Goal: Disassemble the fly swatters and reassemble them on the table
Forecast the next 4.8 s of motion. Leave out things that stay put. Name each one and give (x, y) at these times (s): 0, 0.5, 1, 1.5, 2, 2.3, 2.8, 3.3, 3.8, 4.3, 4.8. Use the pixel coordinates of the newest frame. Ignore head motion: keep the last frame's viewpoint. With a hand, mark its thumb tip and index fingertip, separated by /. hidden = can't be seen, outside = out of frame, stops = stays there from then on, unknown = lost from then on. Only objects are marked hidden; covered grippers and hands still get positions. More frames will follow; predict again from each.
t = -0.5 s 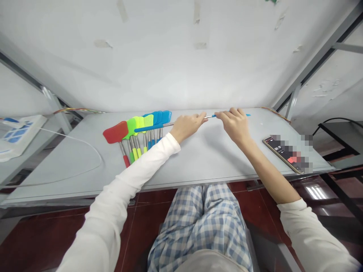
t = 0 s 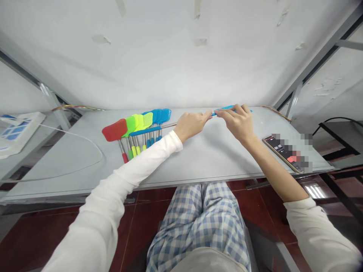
blue swatter head: (230, 109) (251, 95) (233, 60) (272, 70) (252, 75) (263, 117) (236, 116) (337, 77) (233, 115) stops
telescopic metal rod: (184, 122) (196, 118) (191, 93) (204, 101) (204, 106) (185, 128) (178, 132) (163, 145) (184, 124) (200, 120) (213, 108)
blue handle grip: (146, 131) (134, 142) (152, 125) (153, 129) (130, 135) (111, 140) (120, 149) (102, 187) (173, 185) (200, 174) (175, 129)
left hand: (210, 118)/(208, 116) (201, 119)/(196, 119) (198, 89)/(197, 92) (210, 105)/(215, 100) (213, 108)/(212, 109) (206, 128)/(203, 130) (220, 126)/(213, 125) (207, 123)/(201, 131) (195, 69)/(201, 95) (200, 71)/(209, 83) (187, 129)/(185, 131)
right hand: (221, 115)/(213, 113) (244, 99)/(236, 101) (155, 168)/(154, 170) (149, 177)/(154, 177) outside (226, 143)/(217, 132) (229, 114)/(228, 119) (314, 79)/(306, 90) (234, 117)/(231, 117) (200, 94)/(198, 107) (254, 76)/(247, 88)

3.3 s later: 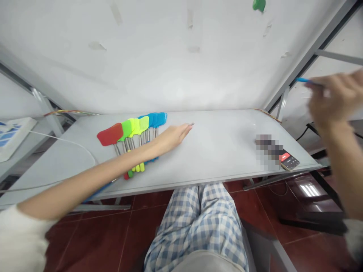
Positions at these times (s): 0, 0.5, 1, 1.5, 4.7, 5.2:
blue swatter head: (315, 82) (227, 117) (224, 117) stops
telescopic metal rod: (159, 148) (179, 127) (195, 123) (207, 111) (177, 113) (203, 129)
blue handle grip: hidden hidden (186, 184) (148, 139) (171, 148) (188, 141)
left hand: (201, 126)/(196, 134) (188, 76)/(195, 99) (194, 77)/(203, 88) (183, 132)/(180, 134) (181, 129)/(185, 124) (194, 142)/(190, 144)
right hand: (295, 85)/(290, 93) (228, 119)/(225, 119) (194, 98)/(192, 111) (244, 81)/(237, 92) unknown

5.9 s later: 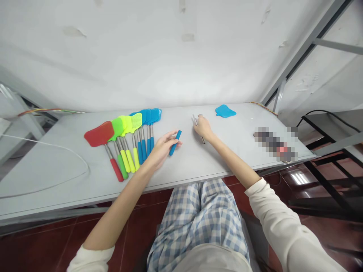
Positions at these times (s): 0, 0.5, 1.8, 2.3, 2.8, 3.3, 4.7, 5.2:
blue swatter head: (225, 111) (225, 111) (225, 111) (217, 109) (219, 111) stops
telescopic metal rod: (199, 129) (209, 123) (219, 134) (214, 130) (225, 132) hidden (232, 129) (232, 129)
blue handle grip: (175, 143) (199, 124) (237, 126) stops
blue swatter head: (155, 115) (155, 115) (155, 115) (155, 115) (158, 115) (161, 109) (199, 103) (222, 89)
telescopic metal rod: (151, 131) (151, 131) (151, 131) (153, 130) (155, 130) (156, 129) (195, 137) (199, 152)
blue handle grip: (153, 145) (153, 145) (153, 145) (153, 145) (153, 153) (156, 152) (190, 173) (188, 194)
left hand: (179, 139)/(180, 132) (198, 130)/(189, 121) (218, 131)/(222, 130) (160, 132)/(153, 126) (156, 134)/(150, 128) (158, 126)/(157, 129) (198, 120)/(199, 129) (207, 135)/(203, 149)
right hand: (198, 125)/(196, 120) (192, 119)/(195, 125) (223, 115)/(223, 111) (220, 114)/(216, 111) (223, 126)/(215, 122) (210, 126)/(208, 126) (206, 94)/(200, 108) (238, 91)/(231, 98)

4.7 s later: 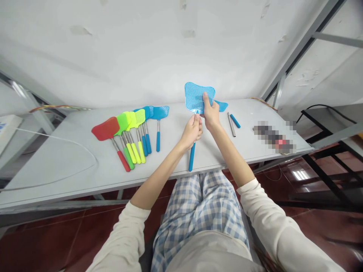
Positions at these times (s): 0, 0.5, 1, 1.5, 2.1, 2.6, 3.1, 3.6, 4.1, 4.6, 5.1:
telescopic metal rod: (231, 125) (231, 125) (231, 125) (231, 125) (231, 125) (231, 125) (231, 125) (228, 124) (204, 130) (214, 131) (218, 133)
blue handle grip: (235, 121) (235, 121) (235, 121) (235, 121) (235, 121) (235, 121) (235, 121) (231, 116) (205, 120) (228, 121) (234, 122)
blue swatter head: (199, 97) (222, 84) (239, 97) (239, 101) (238, 106) stops
telescopic metal rod: (196, 128) (200, 141) (179, 137) (187, 126) (199, 113) (220, 97) (224, 119) (230, 124) (207, 130) (217, 130) (221, 132)
blue handle grip: (192, 157) (191, 174) (175, 169) (185, 155) (200, 139) (208, 119) (189, 125) (179, 127) (177, 128) (207, 123) (225, 127)
left hand: (198, 114)/(200, 123) (208, 127)/(204, 141) (184, 124)/(181, 133) (190, 115)/(189, 122) (198, 111)/(199, 113) (209, 125)/(204, 134) (190, 125)/(196, 129) (182, 128)/(186, 131) (180, 129)/(185, 131) (210, 124)/(207, 119) (221, 127)/(222, 126)
right hand: (206, 89)/(201, 103) (237, 86)/(230, 93) (241, 94)/(245, 96) unknown

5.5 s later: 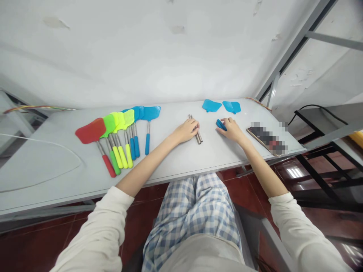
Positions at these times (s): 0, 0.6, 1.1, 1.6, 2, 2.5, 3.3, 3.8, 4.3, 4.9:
blue swatter head: (212, 106) (213, 105) (211, 108) (205, 110) stops
telescopic metal rod: (195, 131) (185, 133) stops
blue swatter head: (231, 107) (231, 107) (228, 107) (225, 109) (226, 113) (226, 113) (226, 113) hidden hidden hidden
telescopic metal rod: (197, 131) (187, 133) stops
blue swatter head: (151, 113) (151, 113) (151, 113) (151, 113) (193, 108) (190, 98) (215, 87) (229, 109) (226, 112) (226, 112)
telescopic metal rod: (149, 128) (149, 128) (149, 128) (149, 128) (180, 131) (181, 136) (187, 159) (170, 152) (188, 133) (211, 112)
blue handle grip: (147, 144) (147, 144) (147, 144) (147, 147) (170, 143) (168, 169) (164, 217) (163, 209) (180, 181) (190, 150)
left hand: (199, 130)/(200, 130) (203, 114)/(210, 109) (210, 116)/(214, 115) (152, 132)/(149, 130) (180, 140)/(179, 133) (190, 126)/(189, 138) (208, 125)/(203, 138) (182, 114)/(185, 119) (197, 108)/(195, 106) (194, 155)/(192, 164)
right hand: (219, 128)/(222, 120) (260, 135)/(273, 121) (224, 114)/(224, 112) (219, 120)/(216, 120) (192, 104)/(188, 113) (200, 92)/(198, 101) (230, 84)/(224, 91) (228, 106)/(236, 102) (188, 98)/(185, 111) (234, 67)/(225, 88)

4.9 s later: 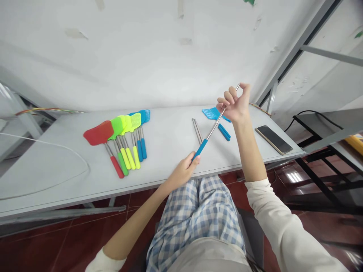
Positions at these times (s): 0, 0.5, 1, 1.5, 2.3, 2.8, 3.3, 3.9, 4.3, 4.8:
telescopic metal rod: (221, 115) (208, 124) (211, 126) (210, 110) (205, 132) (204, 137) stops
blue handle grip: (199, 150) (193, 143) (194, 140) (176, 146) (180, 131) (199, 127) (228, 131) (229, 133) (229, 133) hidden
blue fly swatter: (142, 131) (142, 131) (142, 131) (142, 131) (142, 131) (142, 131) (156, 134) (173, 137) (185, 136) (202, 138)
left hand: (201, 156)/(197, 165) (194, 147)/(191, 157) (192, 147)/(189, 150) (175, 145)/(169, 156) (182, 134)/(182, 144) (198, 131)/(195, 136) unknown
right hand: (238, 75)/(230, 94) (217, 108)/(210, 111) (221, 111)/(216, 123) (215, 86)/(215, 100) (203, 123)/(202, 117) (199, 116)/(199, 123) (227, 125)/(228, 126) (187, 130)/(187, 136) (190, 114)/(195, 116) (224, 93)/(221, 105)

